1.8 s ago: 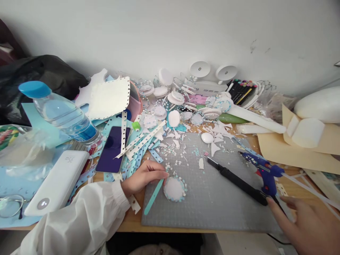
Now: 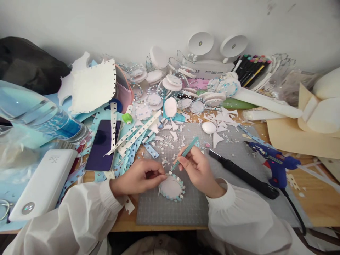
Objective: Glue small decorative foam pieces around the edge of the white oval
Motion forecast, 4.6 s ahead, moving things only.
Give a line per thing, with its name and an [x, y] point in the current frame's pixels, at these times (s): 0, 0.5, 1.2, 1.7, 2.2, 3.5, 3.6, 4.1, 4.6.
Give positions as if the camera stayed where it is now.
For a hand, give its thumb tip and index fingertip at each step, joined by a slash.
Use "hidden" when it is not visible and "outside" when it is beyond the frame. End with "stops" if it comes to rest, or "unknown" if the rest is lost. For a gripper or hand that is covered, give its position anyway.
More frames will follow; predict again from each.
teal tweezers: [184, 153] [184, 154] [181, 154] [180, 154] [184, 149] [221, 139] [209, 145] [202, 148] [267, 129]
white oval with blue and white trim: [172, 188] [172, 188] [172, 188] [172, 188] [172, 188] [172, 188] [172, 188] [184, 178] [180, 184]
left hand: [166, 177]/[161, 181] [166, 176]/[161, 181] [166, 175]/[162, 181] [167, 175]/[162, 180] [167, 175]/[163, 181] [156, 158]/[162, 162] [160, 163]/[165, 160] [174, 187]/[177, 179] [165, 192]/[164, 187]
right hand: [180, 156]/[180, 159] [177, 160]/[178, 161] [177, 158]/[177, 160] [175, 157]/[176, 160] [180, 150]/[180, 151] [210, 138]/[217, 139] [198, 145]/[205, 145] [194, 148]/[201, 146] [257, 124]/[269, 131]

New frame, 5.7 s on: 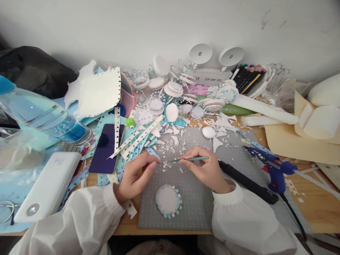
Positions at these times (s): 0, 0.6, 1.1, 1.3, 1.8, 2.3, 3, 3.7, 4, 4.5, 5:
teal tweezers: [190, 159] [185, 159] [187, 156] [191, 153] [193, 156] [189, 158] [194, 167] [191, 167] [193, 163] [191, 162] [192, 160]
left hand: [154, 164]/[161, 165] [164, 163]/[164, 162] [165, 165]/[165, 166] [164, 165]/[165, 166] [162, 163]/[159, 167] [161, 163]/[163, 164] [153, 158]/[158, 168] [164, 169]/[164, 169] [164, 166]/[165, 167] [165, 167]/[166, 169] [166, 169]/[166, 171]
right hand: [181, 161]/[186, 162] [180, 159]/[187, 162] [186, 154]/[192, 157] [190, 151]/[198, 156] [189, 155]/[196, 157] [184, 159]/[192, 162] [183, 171]/[189, 174] [183, 171]/[190, 172] [186, 165]/[193, 165] [184, 163]/[191, 165] [186, 161]/[193, 163]

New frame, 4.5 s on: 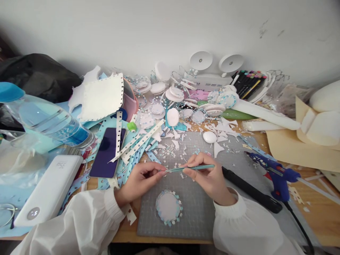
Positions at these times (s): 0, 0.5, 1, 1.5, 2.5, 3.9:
teal tweezers: [192, 168] [193, 166] [180, 184] [167, 199] [155, 185] [149, 189]
left hand: [166, 172]/[167, 174] [167, 175]/[167, 177] [163, 170]/[166, 177] [164, 170]/[154, 180] [161, 170]/[152, 176] [160, 172]/[151, 177]
right hand: [185, 169]/[192, 170] [187, 167]/[194, 169] [175, 181]/[173, 185] [166, 187]/[156, 193] [183, 161]/[178, 164] [175, 210]/[179, 217]

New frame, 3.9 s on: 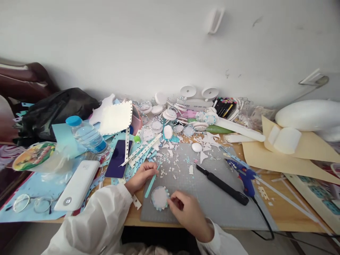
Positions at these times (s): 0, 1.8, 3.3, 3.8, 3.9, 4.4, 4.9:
blue hot glue gun: [244, 174] [236, 164] [188, 166] [188, 166] [188, 166] [188, 166] [197, 159]
right hand: [169, 200]/[173, 207] [217, 163]/[226, 169] [184, 169]/[187, 173] [184, 170]/[187, 172] [184, 170]/[188, 173] [184, 170]/[187, 173] [189, 161]/[194, 163]

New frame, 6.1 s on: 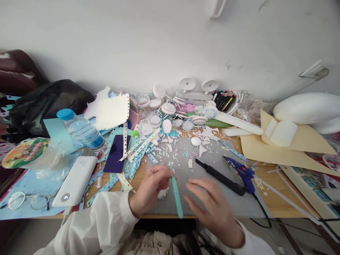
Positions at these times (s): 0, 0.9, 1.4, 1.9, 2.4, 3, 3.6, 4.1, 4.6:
teal tweezers: [176, 194] [196, 157] [197, 157] [195, 157] [194, 155] [194, 154] [193, 155] [184, 155] [189, 154]
left hand: [173, 171]/[160, 181] [133, 147]/[136, 139] [129, 150]/[117, 141] [128, 150]/[112, 139] [126, 149]/[110, 140] [101, 154]/[112, 155] [106, 151]/[112, 145] [108, 154]/[115, 151] [105, 158]/[112, 155]
right hand: [193, 195]/[188, 187] [188, 156]/[190, 157] [189, 156]/[191, 157] [188, 156]/[190, 158] [188, 154]/[188, 156] [186, 153]/[187, 153] [185, 155]/[186, 154] [176, 155]/[177, 156] [183, 154]/[184, 155]

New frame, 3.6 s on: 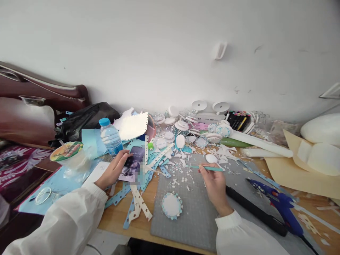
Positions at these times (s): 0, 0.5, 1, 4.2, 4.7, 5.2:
teal tweezers: [209, 168] [199, 167] [205, 167] stops
left hand: [126, 155]/[131, 151] [128, 158]/[133, 157] [125, 161]/[130, 160] [139, 181]/[141, 179] [143, 158]/[133, 155] [144, 156]/[134, 153]
right hand: [201, 166]/[202, 167] [191, 167]/[192, 168] [198, 166]/[199, 168] stops

